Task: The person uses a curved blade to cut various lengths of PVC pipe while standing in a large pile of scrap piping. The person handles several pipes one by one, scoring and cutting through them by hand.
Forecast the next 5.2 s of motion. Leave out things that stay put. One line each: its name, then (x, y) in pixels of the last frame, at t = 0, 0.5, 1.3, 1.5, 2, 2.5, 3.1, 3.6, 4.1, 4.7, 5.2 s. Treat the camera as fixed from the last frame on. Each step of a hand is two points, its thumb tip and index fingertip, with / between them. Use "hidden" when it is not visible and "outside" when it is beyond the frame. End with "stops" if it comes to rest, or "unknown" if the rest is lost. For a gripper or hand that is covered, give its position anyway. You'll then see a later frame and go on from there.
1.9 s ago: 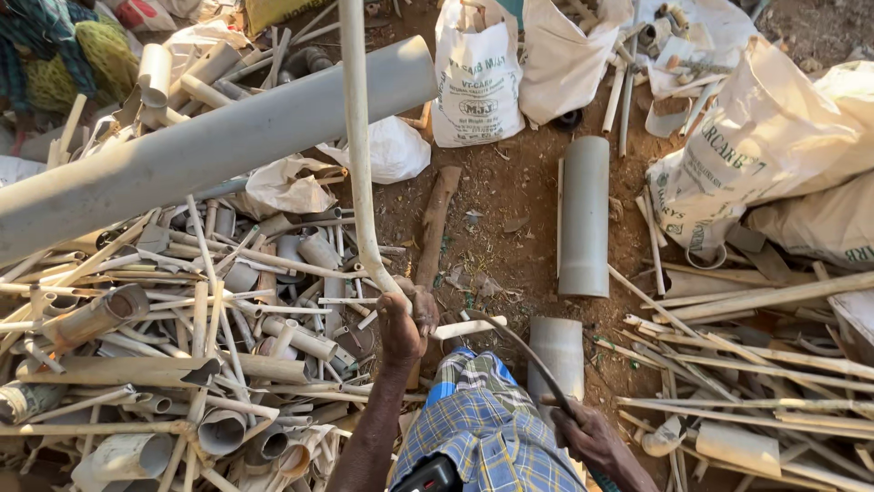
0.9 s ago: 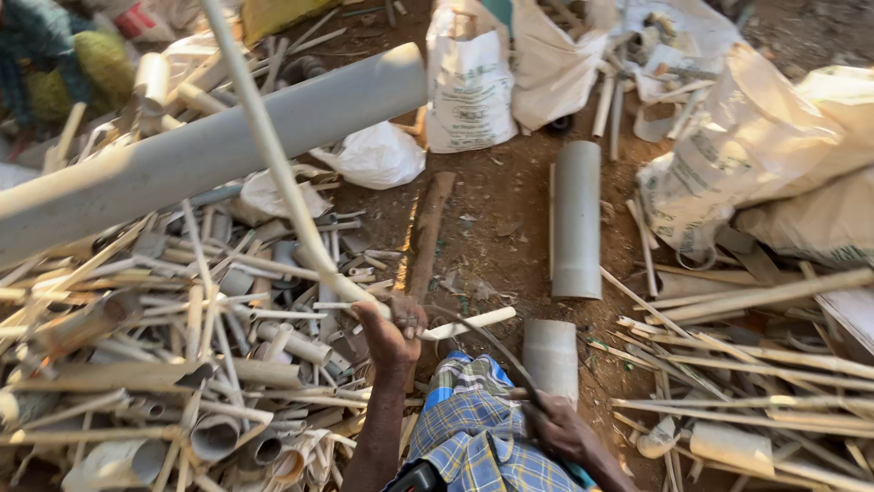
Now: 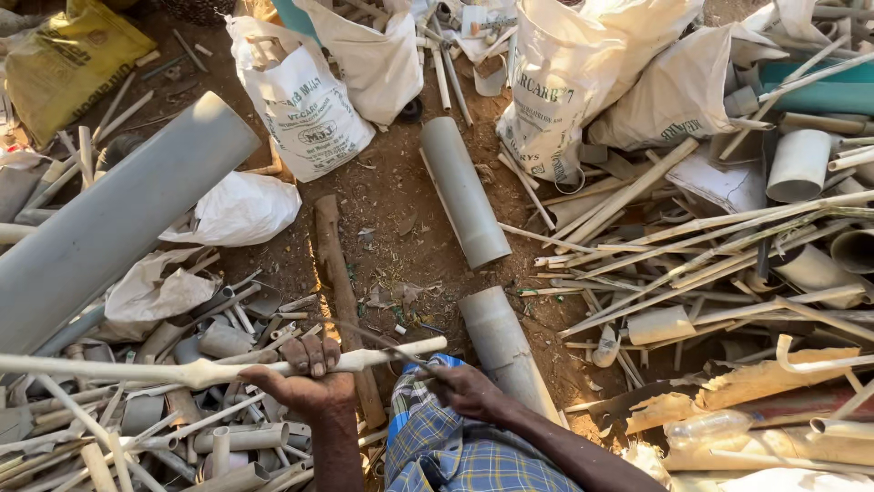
curved sickle with teal handle: (403, 355) (458, 361) (558, 283) (567, 270) (555, 274) (542, 322) (465, 322) (535, 320) (522, 357) (488, 367) (448, 394)
thin bent white PVC pipe: (184, 373) (191, 382) (438, 350) (455, 343) (486, 346) (461, 345) (436, 377) (418, 388) (408, 393) stops
left hand: (236, 375)/(294, 369) (241, 372)/(294, 364) (383, 352)/(395, 347) (399, 355)/(420, 367) (489, 363)/(490, 354) (470, 350)/(470, 343) (451, 376)/(442, 380) (428, 388)/(425, 384) (414, 390)/(410, 389) (409, 397)/(400, 390) (407, 394)/(409, 391)
right hand: (433, 382)/(422, 377) (466, 378)/(460, 370) (520, 305)/(512, 313) (517, 305)/(512, 308) (503, 320)/(500, 317) (529, 347)/(523, 334) (502, 365)/(498, 354) (534, 353)/(529, 347) (531, 363)/(527, 356) (520, 391)/(512, 384) (500, 403)/(488, 394)

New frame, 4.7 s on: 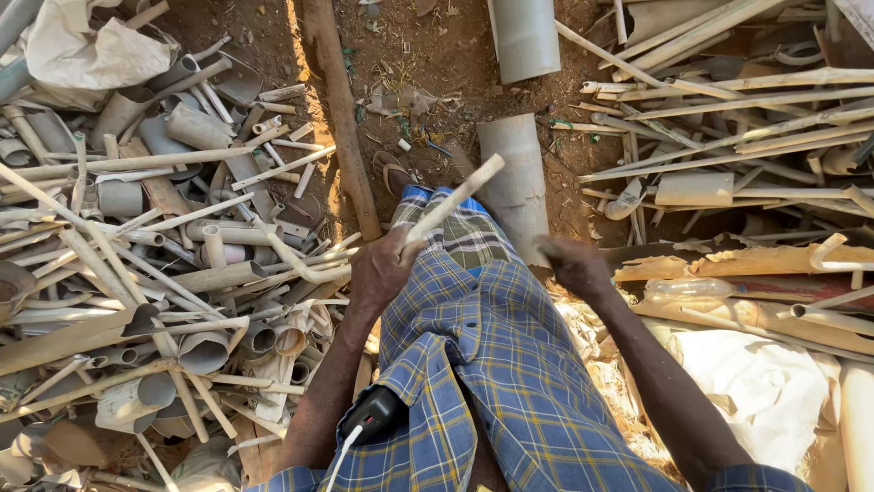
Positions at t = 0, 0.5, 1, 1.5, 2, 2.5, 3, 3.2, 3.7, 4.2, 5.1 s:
curved sickle with teal handle: (508, 219) (457, 238) (557, 184) (564, 207) (598, 208) (440, 248) (491, 200) (474, 256) (485, 251) (585, 232) (558, 207)
thin bent white PVC pipe: (410, 239) (413, 243) (389, 263) (375, 229) (368, 244) (403, 250) (419, 270) (419, 272) (419, 275) (415, 282) (419, 293)
left hand: (418, 243)/(408, 233) (417, 241)/(417, 236) (408, 261)/(390, 248) (375, 236)/(371, 214) (377, 236)/(372, 231) (422, 253)/(420, 257) (428, 266)/(435, 273) (426, 271)/(433, 278) (419, 262)/(430, 276) (410, 254)/(432, 272) (434, 264)/(443, 283)
right hand: (539, 249)/(531, 240) (512, 256)/(502, 245) (565, 222)/(560, 216) (559, 246)/(554, 239) (575, 251)/(570, 242) (499, 259)/(484, 252) (535, 249)/(527, 240) (523, 273)/(510, 266) (537, 278)/(523, 269) (585, 243)/(578, 238) (563, 253)/(557, 249)

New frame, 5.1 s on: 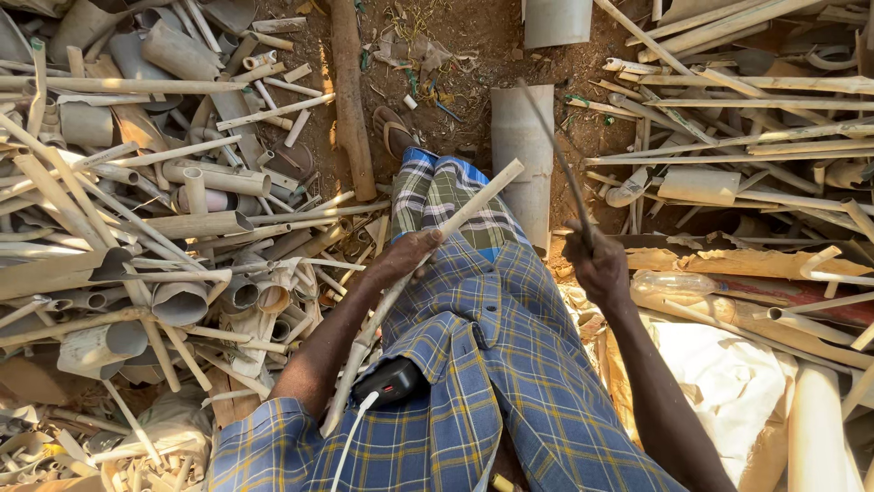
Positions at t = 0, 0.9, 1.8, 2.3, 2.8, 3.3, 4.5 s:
curved sickle with teal handle: (571, 184) (634, 229) (630, 258) (616, 280) (624, 250) (554, 221) (533, 197)
thin bent white PVC pipe: (417, 262) (334, 200) hidden hidden hidden hidden hidden
left hand: (435, 234)/(440, 253) (347, 203)/(336, 198) unknown
right hand: (571, 233)/(564, 228) (629, 254)/(626, 250) (619, 267)/(610, 265) (605, 279)/(595, 276) (610, 258)/(598, 260) (541, 255)/(547, 248) (533, 225)/(542, 222)

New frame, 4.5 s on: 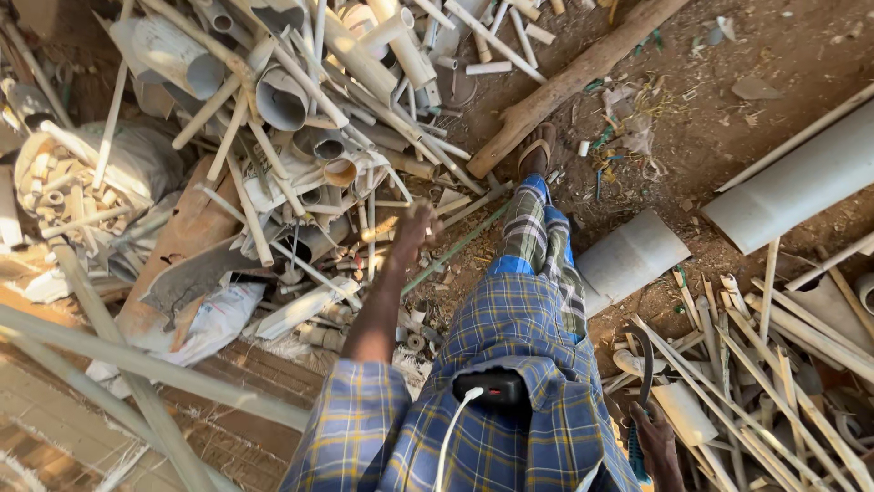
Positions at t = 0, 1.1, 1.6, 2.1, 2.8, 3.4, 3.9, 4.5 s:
curved sickle with teal handle: (647, 376) (641, 313) (637, 307) (648, 242) (674, 293) (682, 333) (684, 415) (659, 414)
wide beige pipe with jagged broken end: (232, 11) (250, 25) outside outside (551, 161) outside outside outside
left hand: (427, 202)/(432, 208) (265, 49)/(266, 58) (287, 68)/(278, 82) (412, 152)/(426, 166) (450, 193)/(476, 216) (610, 298)/(607, 319) (667, 375)/(642, 381) (701, 429)/(669, 431)
right hand: (627, 393)/(627, 391) (618, 323)/(620, 328) (621, 325)/(621, 329) (627, 284)/(630, 280) (646, 328)/(651, 319) (649, 357)/(660, 346) (642, 420)/(645, 412) (630, 421)/(629, 411)

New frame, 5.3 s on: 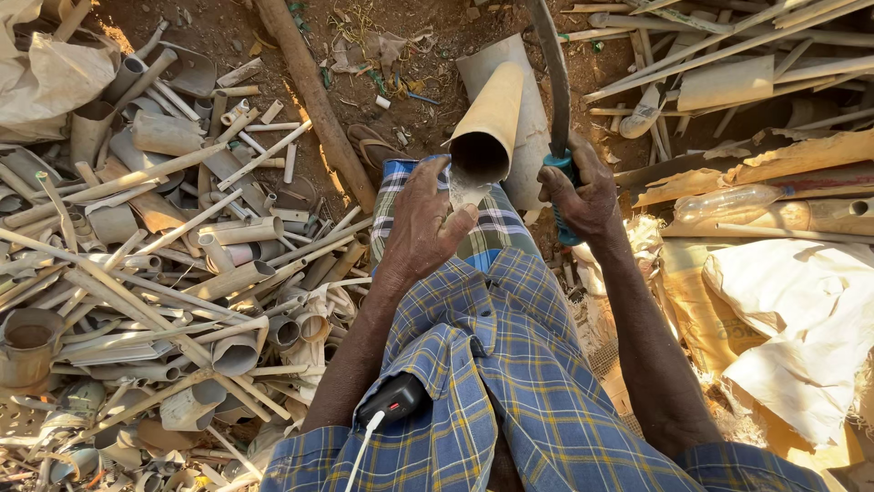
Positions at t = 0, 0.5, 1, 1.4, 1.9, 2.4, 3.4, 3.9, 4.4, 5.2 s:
curved sickle with teal handle: (560, 102) (518, 113) (531, 104) (536, 127) (526, 129) (522, 126) (432, 134) (413, 133) (403, 128) (419, 173)
wide beige pipe with jagged broken end: (489, 123) (474, 103) (487, 93) (477, 95) (458, 88) (458, 85) (332, 83) (306, 77) (280, 110) (237, 142)
left hand: (473, 209)/(459, 195) (432, 193)/(437, 128) (498, 153)/(516, 129) (496, 143)/(484, 115) (484, 128)/(478, 113) (473, 124)/(477, 108) (306, 114)/(262, 94) (298, 96)/(259, 95) (260, 161)/(187, 97) (193, 209)/(137, 136)
right hand: (544, 169)/(552, 138) (507, 173)/(505, 155) (514, 168)/(517, 143) (523, 187)/(527, 168) (516, 185)/(524, 161) (513, 185)/(520, 166) (441, 245)/(441, 208) (422, 254)/(419, 213) (419, 254)/(416, 215) (427, 257)/(424, 215)

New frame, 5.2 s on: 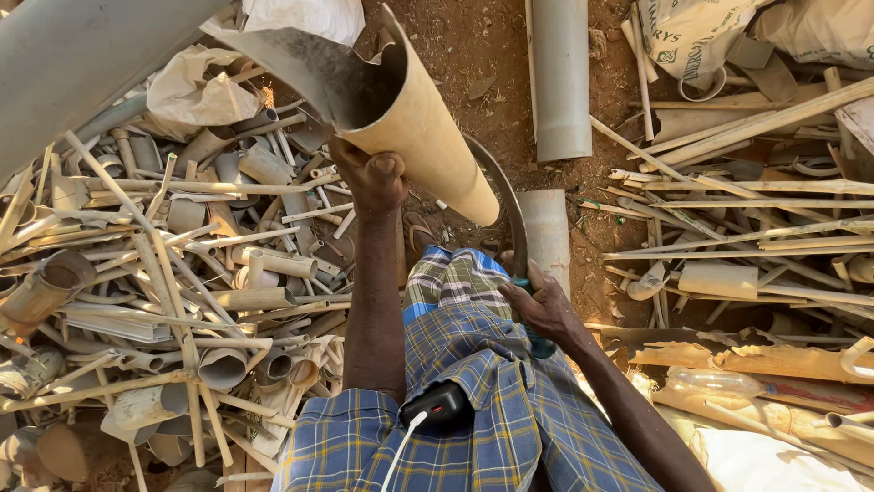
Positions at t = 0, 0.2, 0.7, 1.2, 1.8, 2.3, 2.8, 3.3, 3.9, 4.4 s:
curved sickle with teal handle: (515, 219) (510, 203) (513, 220) (536, 139) (558, 169) (561, 129) (488, 145) (469, 153) (506, 153) (506, 178)
wide beige pipe with jagged broken end: (423, 137) (423, 142) (422, 155) (450, 192) (506, 150) (417, 150) (431, 119) (439, 122) (455, 143) (438, 150)
left hand: (381, 161)/(352, 112) (387, 169)/(361, 115) (377, 172)/(356, 92) (399, 211)/(398, 117) (533, 236)/(449, 115) (447, 148)/(349, 110) (428, 124)/(346, 112) (401, 123)/(339, 116) (383, 129)/(339, 123) (376, 153)/(332, 130)
right hand: (499, 287)/(503, 257) (493, 289)/(495, 261) (496, 296)/(496, 267) (497, 247)/(513, 198) (504, 219)/(523, 194) (508, 236)/(516, 210) (465, 240)/(471, 220) (458, 235)/(468, 211) (479, 220)/(488, 198) (479, 242)/(485, 222)

